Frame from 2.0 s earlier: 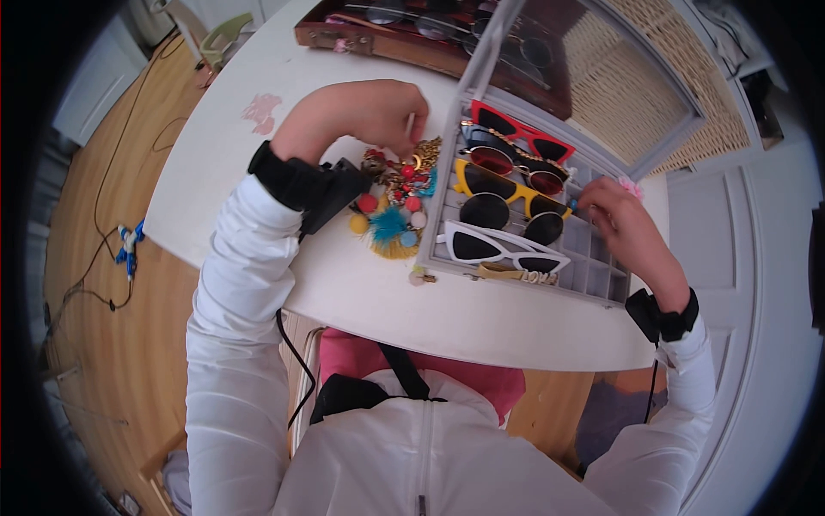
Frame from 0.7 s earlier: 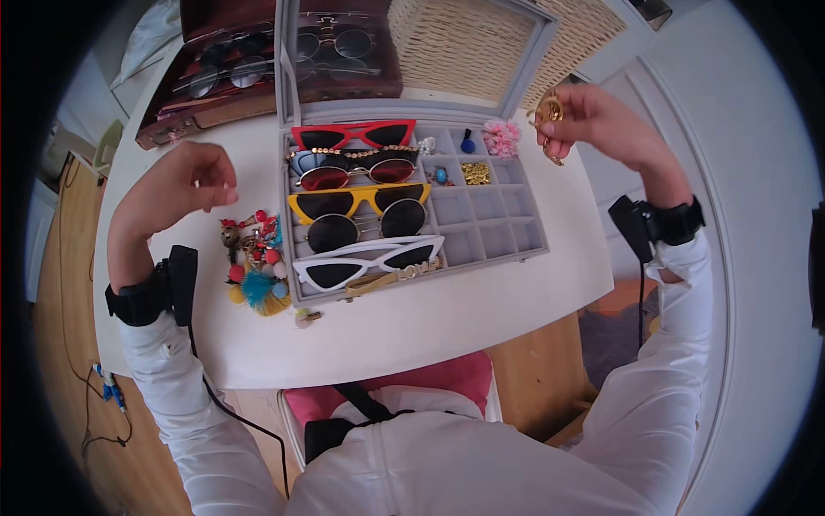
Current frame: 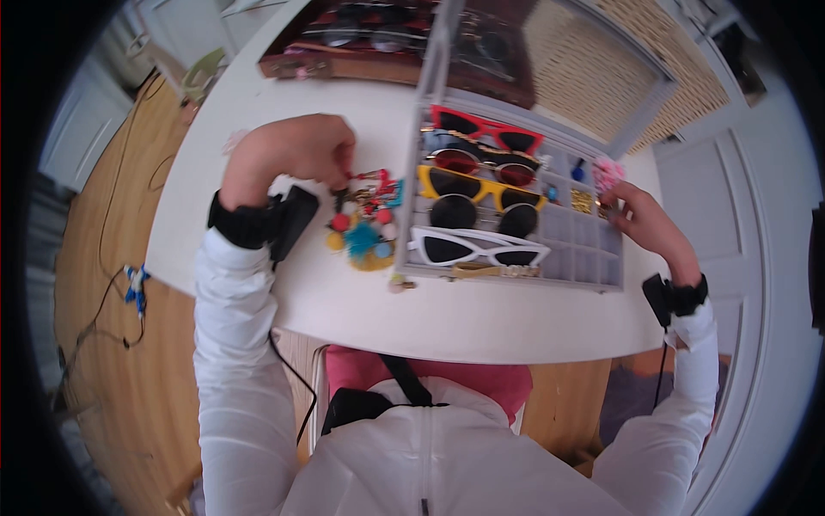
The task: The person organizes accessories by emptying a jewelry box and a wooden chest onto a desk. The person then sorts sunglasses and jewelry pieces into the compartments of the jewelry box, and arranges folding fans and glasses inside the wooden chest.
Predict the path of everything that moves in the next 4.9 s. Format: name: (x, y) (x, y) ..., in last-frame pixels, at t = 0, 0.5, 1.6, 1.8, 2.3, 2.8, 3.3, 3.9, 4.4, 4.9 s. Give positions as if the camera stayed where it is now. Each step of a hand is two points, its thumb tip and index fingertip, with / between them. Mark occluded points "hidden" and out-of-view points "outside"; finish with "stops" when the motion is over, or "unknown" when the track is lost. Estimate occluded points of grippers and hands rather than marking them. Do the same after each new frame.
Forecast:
brass ball ornament: (342, 191) (396, 125) (553, 225) stops
red bead hair clip: (376, 175) (376, 175) (365, 171) (360, 135) (577, 152) (550, 181) (554, 190) (560, 201) stops
small metal hair clip: hidden hidden hidden hidden hidden (366, 194) (369, 185) (612, 131) (593, 167) hidden
teal and red tassel clip: (392, 195) (392, 195) (392, 195) (392, 195) (392, 195) (392, 195) (392, 195) (392, 195) (391, 188) (400, 157)
left hand: (335, 190)/(336, 170) (385, 151)/(385, 133) (334, 165)/(333, 151) (350, 145)/(348, 133) (517, 131)/(531, 97) (364, 172)/(363, 157) (362, 191)/(357, 175) (389, 177)/(380, 165) (367, 207)/(366, 182) (370, 160)/(367, 155)
right hand: (615, 216)/(607, 202) (532, 164)/(518, 127) (572, 218)/(572, 204) (580, 173)/(580, 157) (594, 164)/(579, 183) (559, 189)/(562, 182) (518, 155)/(520, 143) (608, 149)/(599, 144) (602, 174)/(604, 169) (567, 149)/(559, 131)

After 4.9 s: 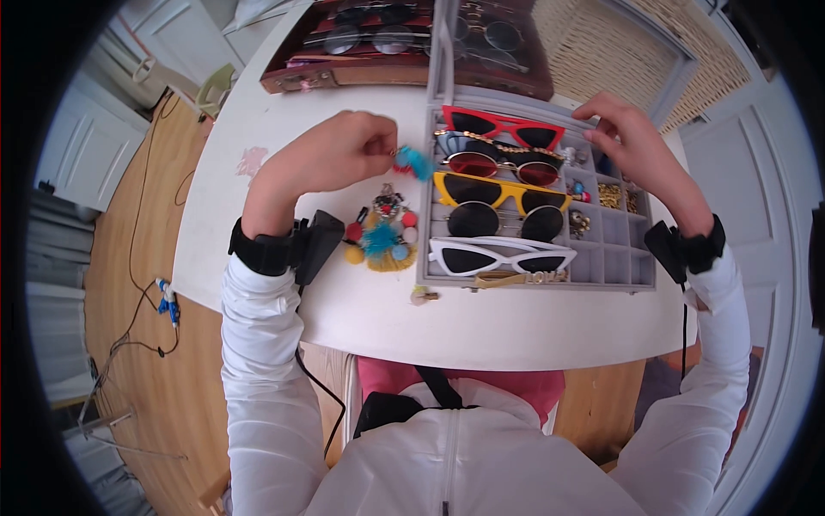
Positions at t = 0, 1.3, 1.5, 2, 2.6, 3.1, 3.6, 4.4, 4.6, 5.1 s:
teal and red tassel clip: (412, 163) (611, 222) stops
silver ornament with yellow tassels: (387, 239) (392, 235) (389, 221) (459, 143) (703, 208) (650, 230) (644, 236) (636, 231) stops
red pompom hair clip: (355, 230) (355, 230) (355, 230) (355, 230) (355, 230) (355, 230) (355, 230) (343, 178) (387, 115) (659, 214)
left hand: (382, 169)/(379, 163) (385, 201)/(371, 190) (388, 191)/(377, 182) (414, 107)/(408, 103) (407, 65)/(428, 83) (416, 77)/(426, 93) (406, 79)/(410, 90) (345, 188)/(340, 178) (386, 142)/(384, 124) (550, 249)/(584, 202)
right hand: (586, 140)/(576, 121) (618, 231)/(620, 216) (624, 205)/(627, 185) (443, 133)/(452, 109) (695, 214)/(700, 202) (644, 225)/(649, 221) (646, 227)/(648, 221) (668, 219)/(671, 204) (690, 221)/(696, 203) (652, 217)/(655, 204)

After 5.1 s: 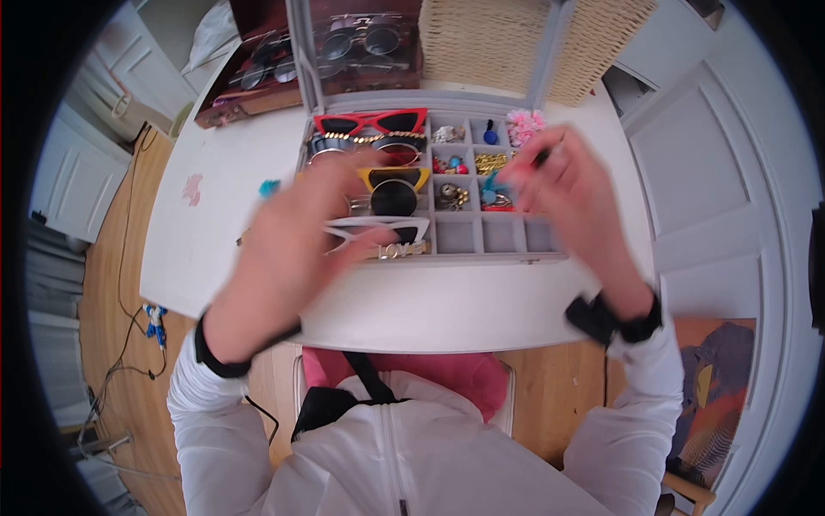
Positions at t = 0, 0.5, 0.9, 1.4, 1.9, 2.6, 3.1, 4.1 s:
red pompom hair clip: (526, 168) (469, 130) (480, 131) stops
multicolor pompom ornament with teal tassel: (269, 188) (269, 188) (252, 196) (359, 149) (525, 208) (505, 224) stops
yellow pompom hair clip: (246, 241) (246, 241) (246, 241) (246, 241) (246, 241) (244, 240) (394, 297) (450, 233)
pale green and pink pompom clip: (298, 281) (298, 281) (298, 281) (298, 281) (298, 281) (298, 281) (310, 300) (334, 340)
left hand: (362, 227)/(369, 173) (253, 225)/(256, 202) (246, 207)/(245, 198) (311, 155)/(315, 126) (232, 213)/(232, 204) (241, 247)/(243, 233) (374, 311)/(370, 281) (339, 329)/(338, 317)
right hand: (513, 173)/(519, 157) (468, 128)/(478, 120) (427, 126)/(431, 109) (333, 192)/(333, 181) (515, 217)/(518, 203) (506, 243)/(501, 206) (379, 322)/(371, 270) (398, 333)/(387, 288)

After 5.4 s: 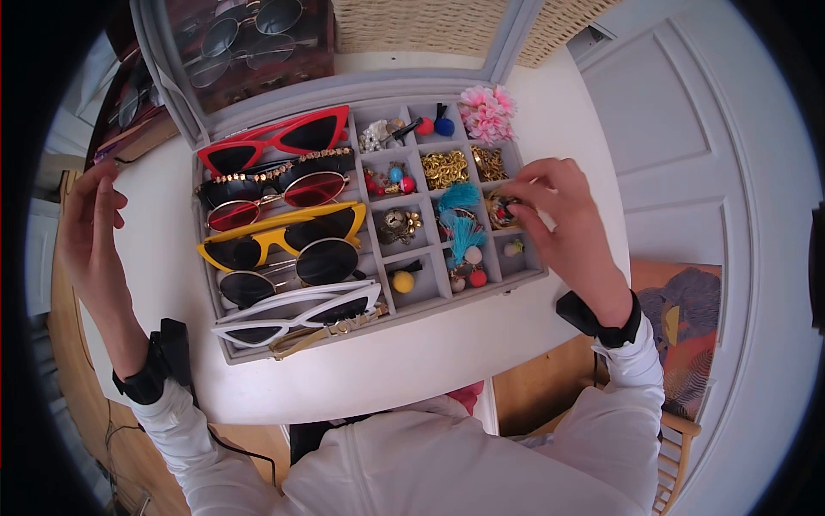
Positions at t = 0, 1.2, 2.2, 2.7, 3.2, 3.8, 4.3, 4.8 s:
gray jewelry box with glass lid: (367, 222) (362, 207) (383, 197) (403, 151) stops
dark red wooden chest: (193, 77) (193, 77) (193, 77) (127, 130) (123, 138) (126, 145) (89, 202) (57, 286)
small purple folding fan: hidden hidden hidden (63, 229) (80, 214) (94, 228) hidden hidden
thin wire-rimmed round glasses: hidden (68, 197) (68, 197) (68, 197) (78, 188) (82, 207) hidden hidden
round dark sunglasses: (250, 25) (250, 25) (250, 25) (250, 25) (154, 101) (172, 96) (123, 179) (91, 301)
clear round wire glasses: hidden hidden hidden (111, 161) (151, 133) (159, 135) hidden hidden
left hand: (105, 182)/(110, 166) (192, 69)/(187, 91) (158, 88)/(171, 83) (52, 248)/(50, 238) (59, 268)/(51, 250) unknown
right hand: (526, 211)/(518, 187) (538, 263)/(543, 230) (533, 267)/(542, 226) (173, 283)/(154, 106) unknown

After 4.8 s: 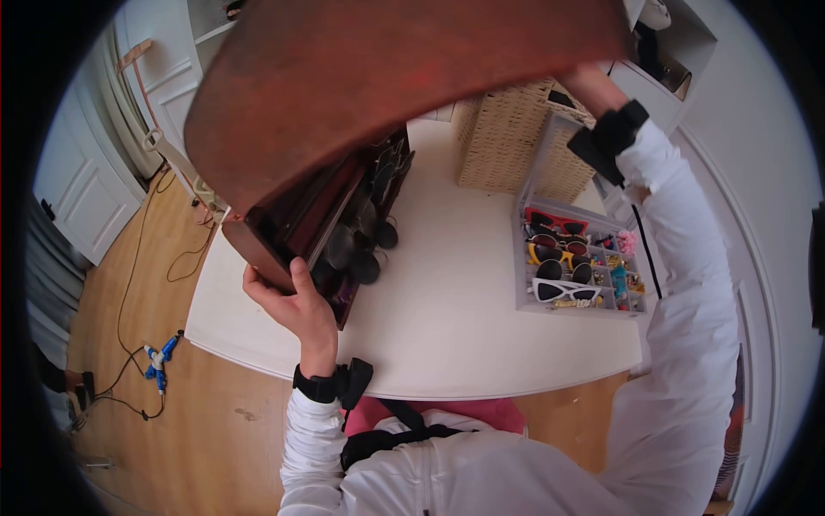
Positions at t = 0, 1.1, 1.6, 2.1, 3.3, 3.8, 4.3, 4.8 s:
dark red wooden chest: (329, 213) (425, 186) (311, 176) (208, 221) (299, 236) (299, 249) (304, 261) (307, 264)
bright red and maroon folding fan: hidden (474, 237) (474, 237) (474, 237) (474, 237) (479, 254) (484, 257) (468, 271)
dark maroon folding fan: hidden (464, 241) (464, 241) (464, 241) (464, 241) (462, 220) (468, 223) hidden
long brown and white folding fan: hidden (508, 283) (508, 283) (508, 283) (508, 283) (507, 303) (508, 317) (478, 284)
left hand: (288, 257)/(260, 256) (365, 231)/(288, 220) (253, 222)/(212, 224) (154, 282)/(168, 286) (158, 230)/(153, 227) (150, 232)/(152, 243) (152, 229)/(154, 239) (158, 225)/(159, 242)
right hand: (511, 5)/outside (647, 155)/(681, 133) outside (250, 17)/(252, 4) (455, 202)/(486, 184) (470, 273)/(501, 244) (478, 273)/(508, 234) (434, 242)/(433, 188)

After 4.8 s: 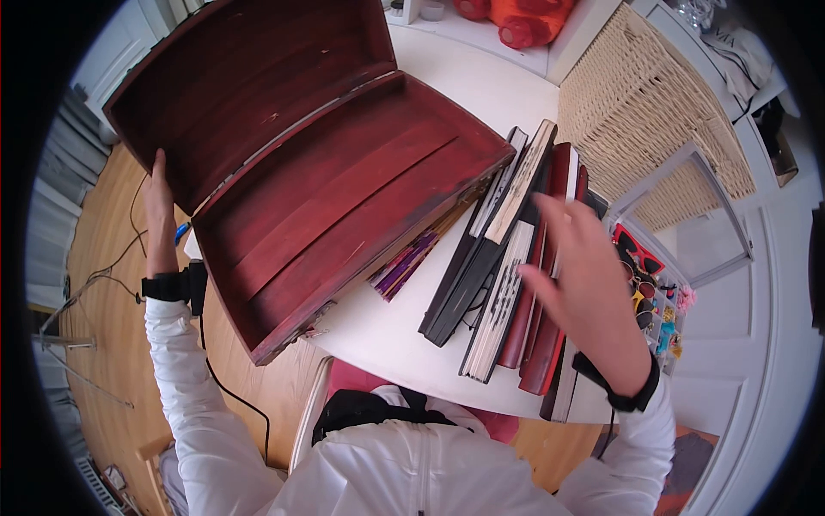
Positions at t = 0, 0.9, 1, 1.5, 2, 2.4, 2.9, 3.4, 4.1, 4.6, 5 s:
dark red wooden chest: (342, 206) (335, 204) (338, 203) (330, 198) (321, 201) (327, 190) (339, 207) stops
black folding fan with cream edge: (491, 235) (491, 235) (459, 257) (460, 231) (314, 145) (311, 154) (316, 172) (316, 172) (322, 166) (308, 175) (306, 162)
thick black and white folding fan: (508, 277) (508, 277) (508, 277) (508, 277) (508, 277) (508, 277) (503, 283) (505, 274) (521, 263) (391, 158) (377, 156)
left hand: (158, 149)/(164, 162) (342, 268)/(343, 252) (337, 268)/(343, 258) (314, 269)/(318, 259) (337, 297)/(355, 267) (332, 311)/(362, 267) (332, 281)/(357, 269) (303, 114)/(302, 125) (310, 178)/(310, 159) (306, 166)/(299, 165) (300, 175)/(298, 163)
right hand: (520, 275)/(548, 205) (445, 231)/(426, 215) (474, 248)/(446, 235) (505, 208)/(483, 196) (290, 167)/(293, 166) (293, 174)/(292, 168) (539, 190)/(540, 178) (515, 220)/(555, 198) (535, 207)/(559, 195) (451, 70)/(461, 84) (405, 97)/(414, 109)

